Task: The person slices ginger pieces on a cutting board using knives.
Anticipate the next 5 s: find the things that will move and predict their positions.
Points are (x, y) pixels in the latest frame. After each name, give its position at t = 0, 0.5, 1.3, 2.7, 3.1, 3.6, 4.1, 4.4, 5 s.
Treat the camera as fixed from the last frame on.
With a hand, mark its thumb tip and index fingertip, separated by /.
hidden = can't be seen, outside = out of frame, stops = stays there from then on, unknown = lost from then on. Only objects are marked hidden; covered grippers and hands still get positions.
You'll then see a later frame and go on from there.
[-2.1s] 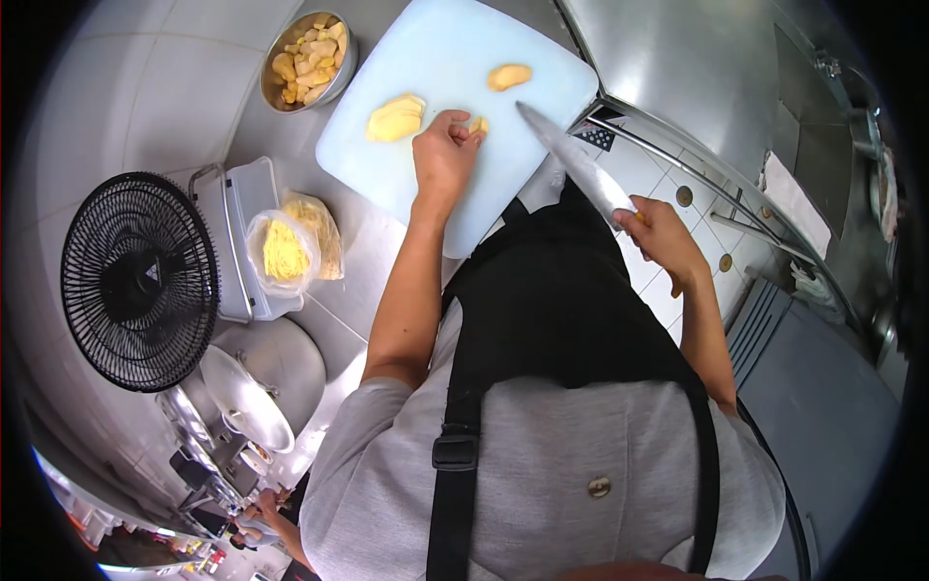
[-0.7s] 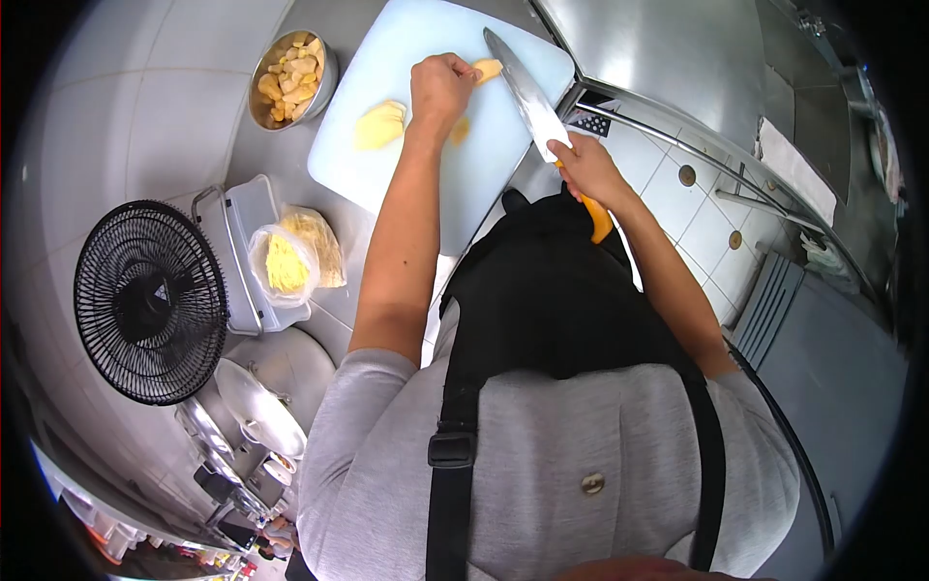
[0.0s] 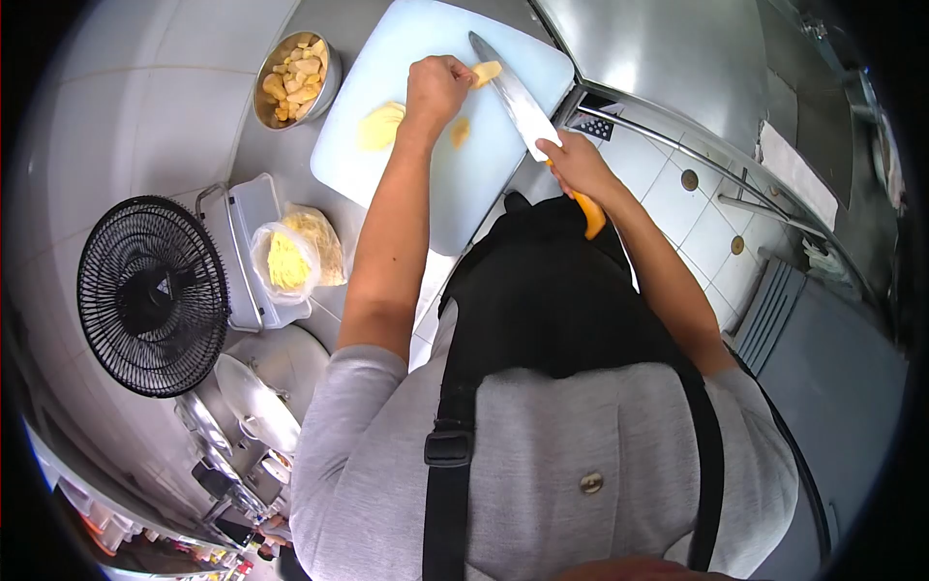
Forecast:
large knife with orange handle: (537, 131) (531, 133) (534, 148) (550, 171) (597, 85) (574, 111) (567, 116) (565, 119) (555, 125)
peeled ginger chunk: (483, 73) (484, 74) (484, 74) (484, 74) (485, 73) (475, 102) stops
thin ginger slice: hidden (485, 71) (482, 98) (422, 169) stops
left hand: (470, 79)/(465, 77) (450, 77)/(447, 73) (409, 94)/(400, 88) (434, 182)/(426, 178) (494, 82)/(468, 66) (493, 119)/(464, 99) (502, 122)/(463, 100) (501, 122)/(462, 100) (502, 130)/(463, 107)
right hand: (537, 140)/(548, 159) (533, 144)/(548, 161) (542, 160)/(565, 175) (563, 172)/(584, 171) (605, 97)/(617, 110) (579, 115)/(597, 126) (576, 122)/(592, 131) (573, 125)/(592, 135) (563, 132)/(583, 143)

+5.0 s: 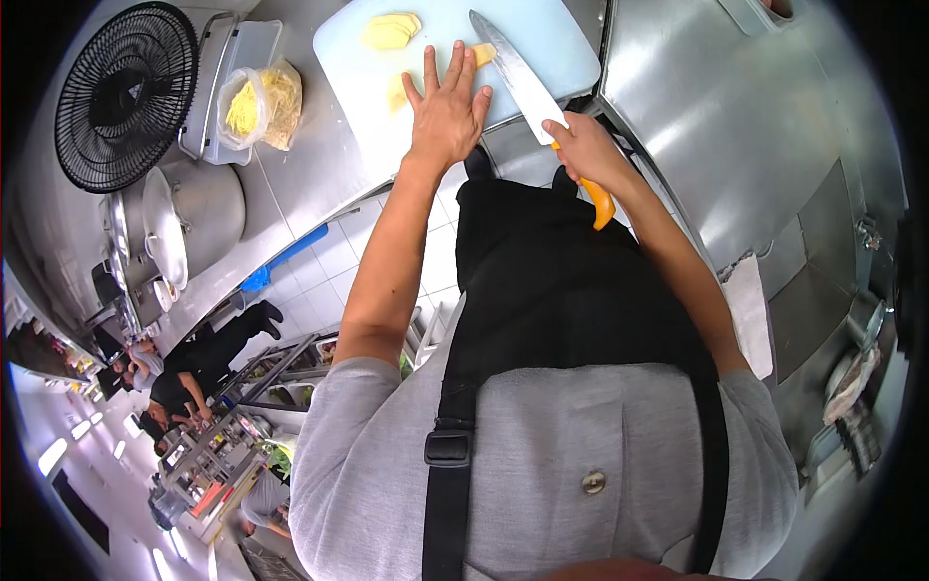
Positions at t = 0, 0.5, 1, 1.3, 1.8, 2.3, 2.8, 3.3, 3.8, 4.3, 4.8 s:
large knife with orange handle: (544, 116) (540, 116) (536, 119) (529, 116) (528, 117) (524, 119) (517, 142) (518, 136) (516, 133) (514, 141) (518, 99)
thin ginger slice: hidden hidden hidden hidden hidden (473, 57) (461, 82) (461, 82) (455, 81) (444, 96) (389, 90)
right hand: (546, 127)/(560, 148) (540, 126)/(550, 146) (535, 127)/(545, 144) (531, 126)/(543, 145) (526, 125)/(537, 141) (529, 133)/(543, 149) (521, 150)/(537, 162) (522, 149)/(538, 161) (520, 145)/(536, 158) (512, 146)/(529, 157) (531, 110)/(538, 120)

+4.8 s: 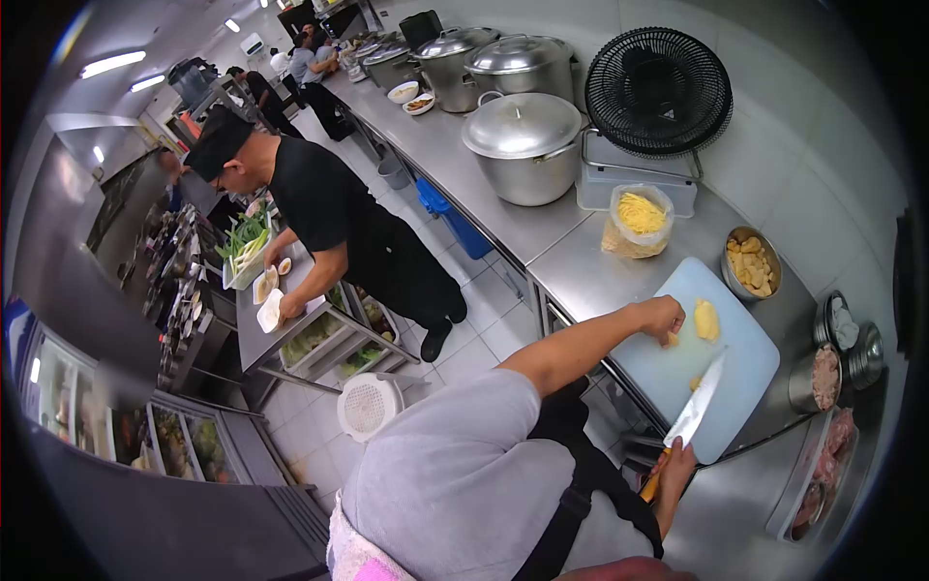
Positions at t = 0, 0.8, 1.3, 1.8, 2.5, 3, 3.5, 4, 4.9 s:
large knife with orange handle: (684, 426) (697, 458) (692, 468) (682, 455) (681, 454) (680, 452) (678, 449) (673, 447) (669, 448)
left hand: (662, 349)/(669, 334) (664, 344)/(666, 329) (702, 396)/(712, 380) (699, 399)/(712, 387) (696, 393)/(700, 389) (698, 392)/(701, 387) (693, 386)/(697, 384) (695, 380)/(698, 378) (689, 382)/(689, 379)
right hand: (680, 437)/(672, 443) (680, 468)/(689, 466) (686, 471)/(676, 479) (679, 458)/(667, 466) (678, 456)/(666, 464) (677, 454)/(666, 462) (673, 453)/(662, 463) (670, 450)/(658, 459) (666, 450)/(656, 458)

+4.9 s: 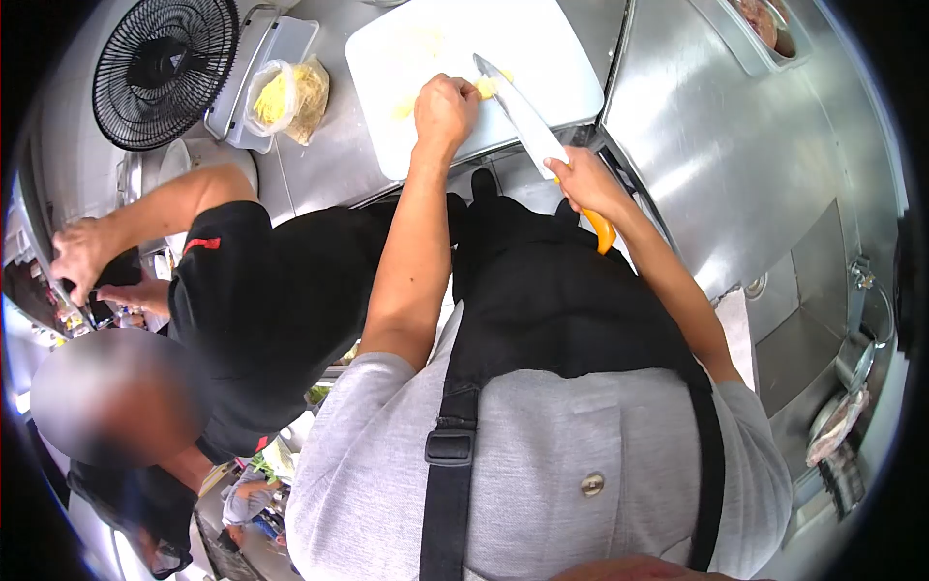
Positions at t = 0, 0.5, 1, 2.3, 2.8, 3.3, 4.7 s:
large knife with orange handle: (546, 151) (525, 147) (530, 157) (560, 143) (561, 142) (557, 145) (535, 146)
left hand: (472, 95)/(470, 93) (463, 99)/(458, 94) (439, 98)/(435, 95) (485, 88)/(482, 79) (487, 89)/(484, 79) (486, 89)/(482, 84) (435, 73)/(429, 69)

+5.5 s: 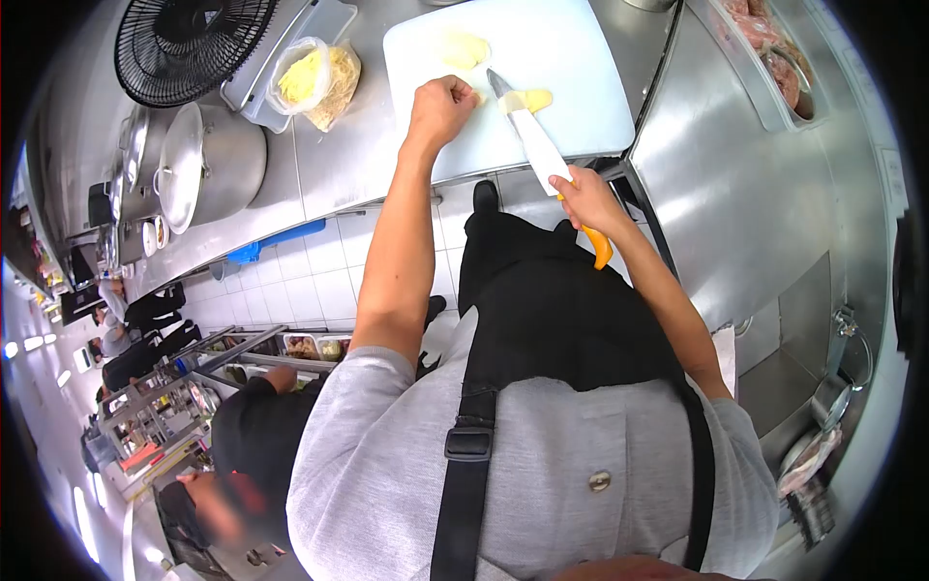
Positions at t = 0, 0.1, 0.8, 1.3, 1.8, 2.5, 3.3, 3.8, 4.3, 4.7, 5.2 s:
large knife with orange handle: (550, 166) (549, 165) (551, 160) (574, 156) (596, 163) (592, 167) (588, 166) (587, 166) (585, 170) (579, 168) (576, 169)
thin ginger slice: (512, 102) (507, 101) (443, 105) (445, 105) hidden hidden hidden hidden hidden hidden hidden
left hand: (479, 101)/(469, 100) (494, 102)/(483, 98) (440, 99)/(431, 97) (442, 117)/(432, 109) (444, 87)/(434, 78) (526, 106)/(523, 92) (527, 106)/(524, 92) (527, 106)/(524, 91) (520, 108)/(520, 102) (516, 110)/(516, 104) (512, 111)/(513, 104)
right hand: (550, 177)/(560, 194) (549, 177)/(560, 195) (553, 173)/(566, 191) (576, 171)/(580, 189) (597, 177)/(597, 192) (590, 178)/(596, 196) (587, 176)/(590, 192) (586, 177)/(591, 193) (583, 180)/(588, 197) (576, 178)/(581, 196) (572, 179)/(577, 196)

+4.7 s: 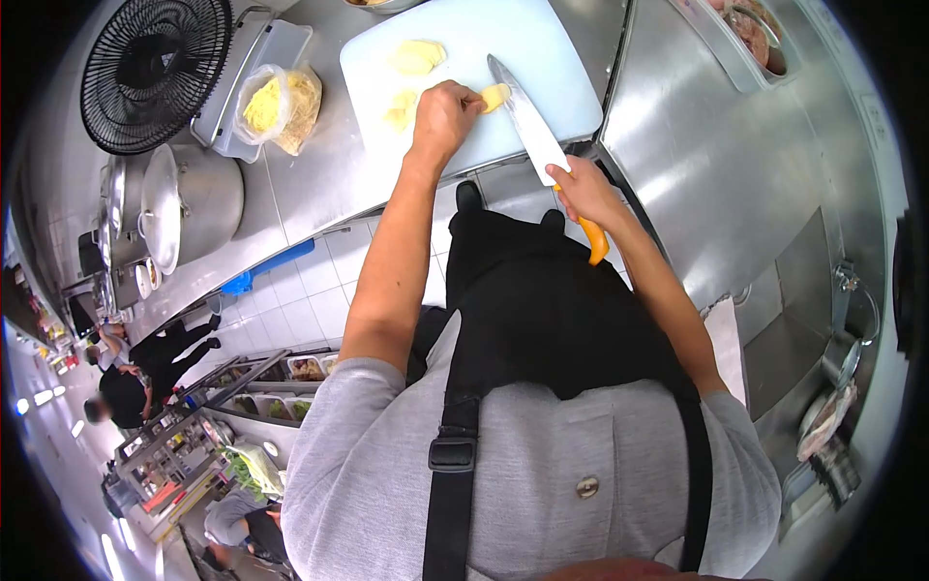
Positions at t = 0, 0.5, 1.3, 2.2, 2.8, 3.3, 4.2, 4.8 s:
large knife with orange handle: (549, 157) (546, 159) (540, 160) (530, 161) (517, 173) (535, 181) (503, 179) (487, 172)
thin ginger slice: hidden hidden (487, 98) (484, 96) (446, 104) (443, 109) (421, 114) (411, 110)
left hand: (477, 108)/(477, 101) (473, 109)/(474, 102) (461, 111)/(460, 107) (458, 99)/(453, 96) (440, 116)/(439, 115) (412, 116)/(399, 106) (403, 117)/(396, 109) (393, 124)/(390, 106)
right hand: (547, 168)/(555, 185) (543, 169)/(551, 186) (539, 172)/(547, 188) (527, 167)/(537, 181) (521, 183)/(535, 197) (537, 191)/(551, 202) (502, 185)/(515, 198) (486, 176)/(499, 189)

